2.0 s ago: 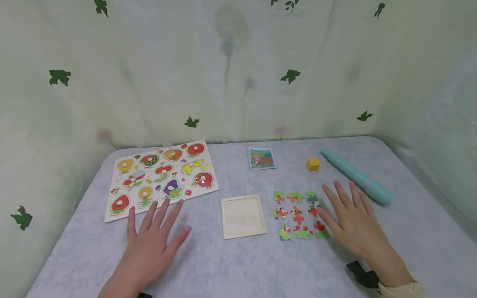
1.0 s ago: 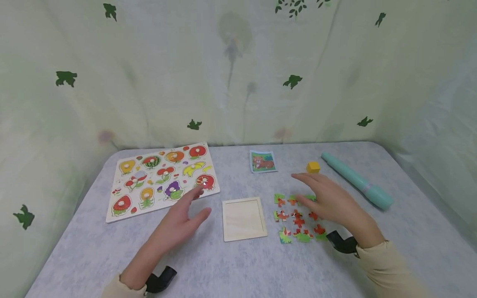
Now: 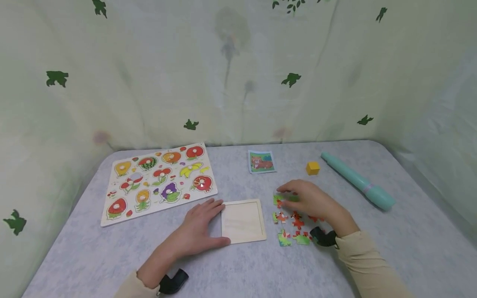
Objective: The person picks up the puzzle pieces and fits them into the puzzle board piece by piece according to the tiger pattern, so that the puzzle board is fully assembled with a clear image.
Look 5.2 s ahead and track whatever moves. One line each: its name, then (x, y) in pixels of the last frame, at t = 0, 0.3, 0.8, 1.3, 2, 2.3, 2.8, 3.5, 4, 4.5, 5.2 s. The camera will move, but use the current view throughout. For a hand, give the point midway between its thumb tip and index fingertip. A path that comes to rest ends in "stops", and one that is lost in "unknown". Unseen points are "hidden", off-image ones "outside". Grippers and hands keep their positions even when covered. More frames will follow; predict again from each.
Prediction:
square wooden puzzle tray: (243, 221) (244, 222) (247, 223) (251, 224) stops
green and orange corner jigsaw piece: (278, 200) (278, 200) (278, 202) (278, 201) (278, 202) (278, 201) (277, 200) (269, 196) (264, 198) (259, 202) (252, 206)
right hand: (273, 199) (272, 201) (271, 202) (271, 201) (272, 202) (272, 202) (270, 201) (263, 196) (258, 199) (252, 202) (244, 205)

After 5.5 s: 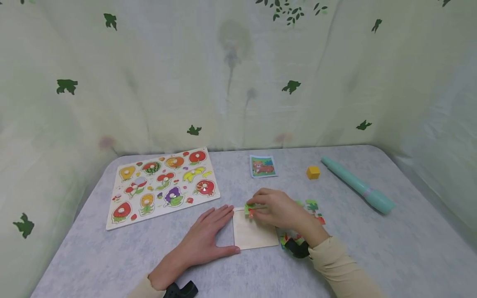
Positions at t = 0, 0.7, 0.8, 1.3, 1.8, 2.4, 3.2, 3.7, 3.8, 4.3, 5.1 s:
green and orange corner jigsaw piece: (250, 211) (243, 217) stops
right hand: (243, 210) (238, 216) (237, 218) (235, 217) (235, 217) (234, 217) (235, 216) (236, 217) (237, 217) (242, 216) (256, 205)

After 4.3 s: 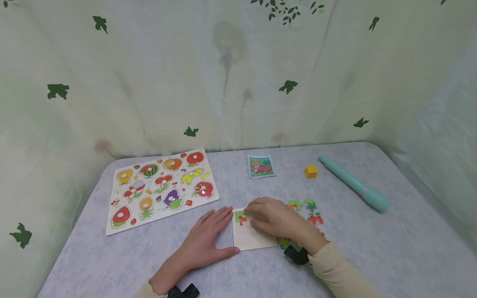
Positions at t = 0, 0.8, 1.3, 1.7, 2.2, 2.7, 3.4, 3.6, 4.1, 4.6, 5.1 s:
right hand: (241, 218) (255, 207) (272, 199) (279, 198) (284, 198) (286, 203) stops

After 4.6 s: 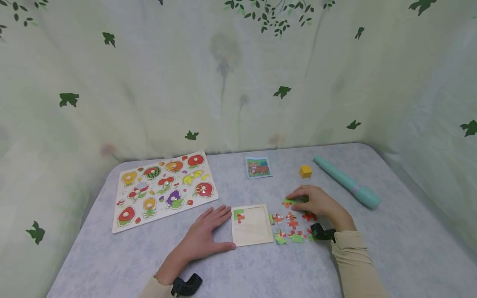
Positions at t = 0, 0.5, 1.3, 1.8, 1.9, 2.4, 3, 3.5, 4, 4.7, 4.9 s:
green and orange edge jigsaw piece: (290, 203) (289, 203) (289, 202) (288, 203) (287, 203) (283, 203) (273, 203) (265, 207) (257, 211) (251, 214) (250, 215)
right hand: (282, 203) (282, 203) (282, 203) (280, 204) (280, 204) (276, 205) (267, 205) (258, 208) (250, 210) (243, 215) (243, 216)

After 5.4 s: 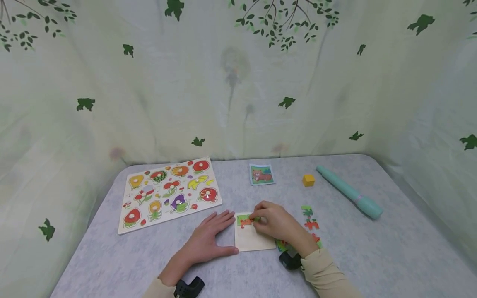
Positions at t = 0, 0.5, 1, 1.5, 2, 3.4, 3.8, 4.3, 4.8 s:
right hand: (245, 222) (244, 222) (244, 223) (245, 224) (245, 224) (260, 216) (266, 215) (276, 212) (282, 211)

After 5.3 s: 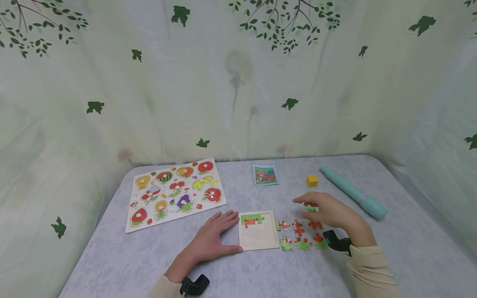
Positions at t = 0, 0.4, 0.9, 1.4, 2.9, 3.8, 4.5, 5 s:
leafy green corner jigsaw piece: (312, 209) (312, 209) (312, 209) (312, 209) (311, 210) (307, 210) (301, 209) (297, 208)
right hand: (291, 209) (293, 210) (298, 208) (302, 209) (303, 212) (300, 210) (292, 210) (289, 209)

